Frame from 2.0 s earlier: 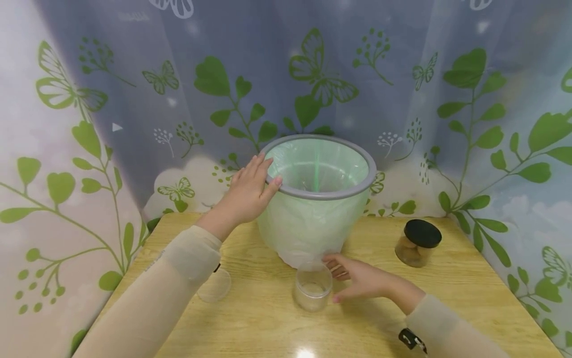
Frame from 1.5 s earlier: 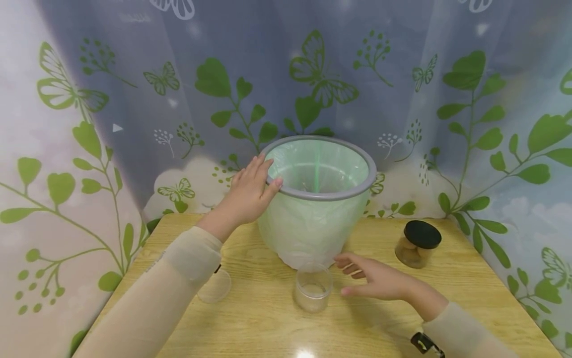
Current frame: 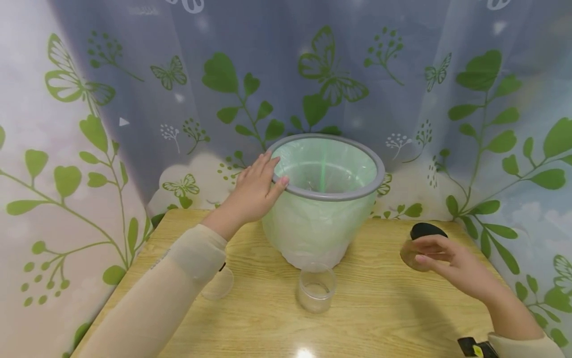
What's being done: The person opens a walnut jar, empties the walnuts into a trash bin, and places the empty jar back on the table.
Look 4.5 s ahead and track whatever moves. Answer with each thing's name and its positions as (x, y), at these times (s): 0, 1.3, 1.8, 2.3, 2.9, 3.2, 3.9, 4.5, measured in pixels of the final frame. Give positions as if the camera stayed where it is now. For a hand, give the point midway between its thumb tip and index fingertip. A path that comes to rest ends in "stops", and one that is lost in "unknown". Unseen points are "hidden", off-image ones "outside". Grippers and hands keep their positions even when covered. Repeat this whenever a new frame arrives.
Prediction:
right hand: (408, 247) (429, 228) (430, 232) (432, 237) (428, 238) (425, 240) (422, 242) (412, 242)

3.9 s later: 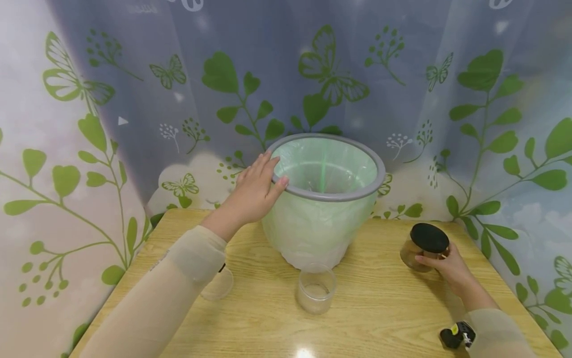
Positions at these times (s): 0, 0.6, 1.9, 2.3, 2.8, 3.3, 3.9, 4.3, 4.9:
clear jar of walnuts: (423, 251) (423, 251) (430, 250) (433, 249) (434, 247) (434, 246) (434, 242) (431, 240) (413, 244)
black jar lid: (430, 238) (429, 238) (435, 237) (438, 235) (439, 234) (440, 233) (440, 226) (438, 223) (416, 228)
right hand: (422, 242) (412, 243) (424, 243) (423, 241) (427, 238) (429, 236) (430, 232) (428, 230) (407, 236)

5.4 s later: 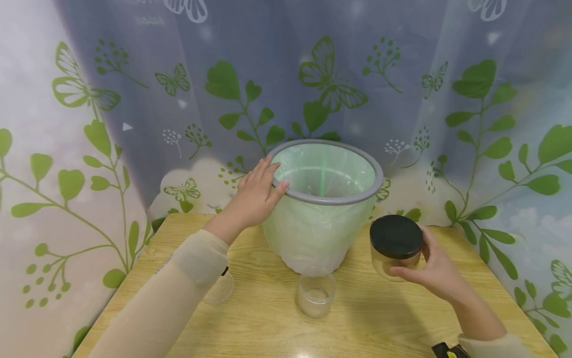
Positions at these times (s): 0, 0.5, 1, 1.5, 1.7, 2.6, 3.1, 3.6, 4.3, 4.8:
clear jar of walnuts: (395, 251) (384, 255) (371, 259) (365, 262) (366, 263) (359, 265) (356, 267) (350, 268) (342, 270) (340, 272)
black jar lid: (397, 236) (385, 243) (370, 249) (363, 251) (364, 252) (356, 254) (351, 256) (344, 259) (334, 264) (330, 267)
right hand: (391, 242) (382, 247) (368, 252) (362, 255) (362, 254) (356, 257) (352, 259) (346, 261) (337, 265) (334, 267)

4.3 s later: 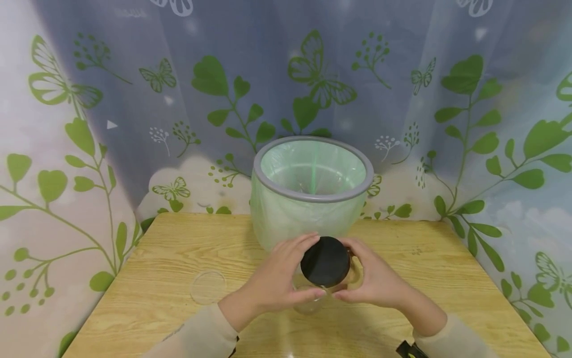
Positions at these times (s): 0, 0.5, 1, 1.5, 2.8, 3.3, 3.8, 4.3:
black jar lid: (325, 262) (322, 264) (318, 264) (313, 259) (308, 259) stops
left hand: (321, 258) (319, 260) (317, 260) (314, 256) stops

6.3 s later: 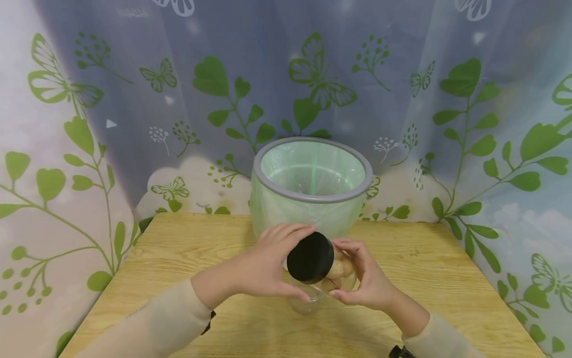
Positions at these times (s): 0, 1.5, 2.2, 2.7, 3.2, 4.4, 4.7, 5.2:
black jar lid: (310, 258) (310, 255) (307, 256) (309, 256) (309, 258) (308, 255) (305, 252) (297, 250)
left hand: (312, 257) (312, 250) (312, 252) (315, 253) (316, 256) (316, 252) (314, 248) (304, 246)

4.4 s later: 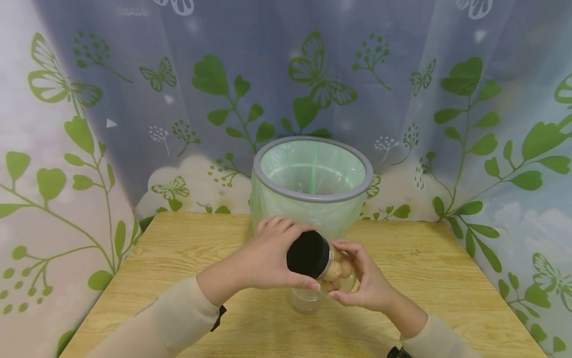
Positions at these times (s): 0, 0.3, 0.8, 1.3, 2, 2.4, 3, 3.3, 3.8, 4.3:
black jar lid: (307, 255) (305, 251) (297, 250) (285, 251) (278, 254) (271, 257) (269, 263) (267, 269) (266, 275) (265, 279)
left hand: (316, 251) (314, 247) (304, 246) (292, 247) (285, 248) (279, 252) (279, 257) (276, 263) (273, 269) (272, 273)
right hand: (331, 263) (333, 262) (334, 262) (334, 261) (339, 259) stops

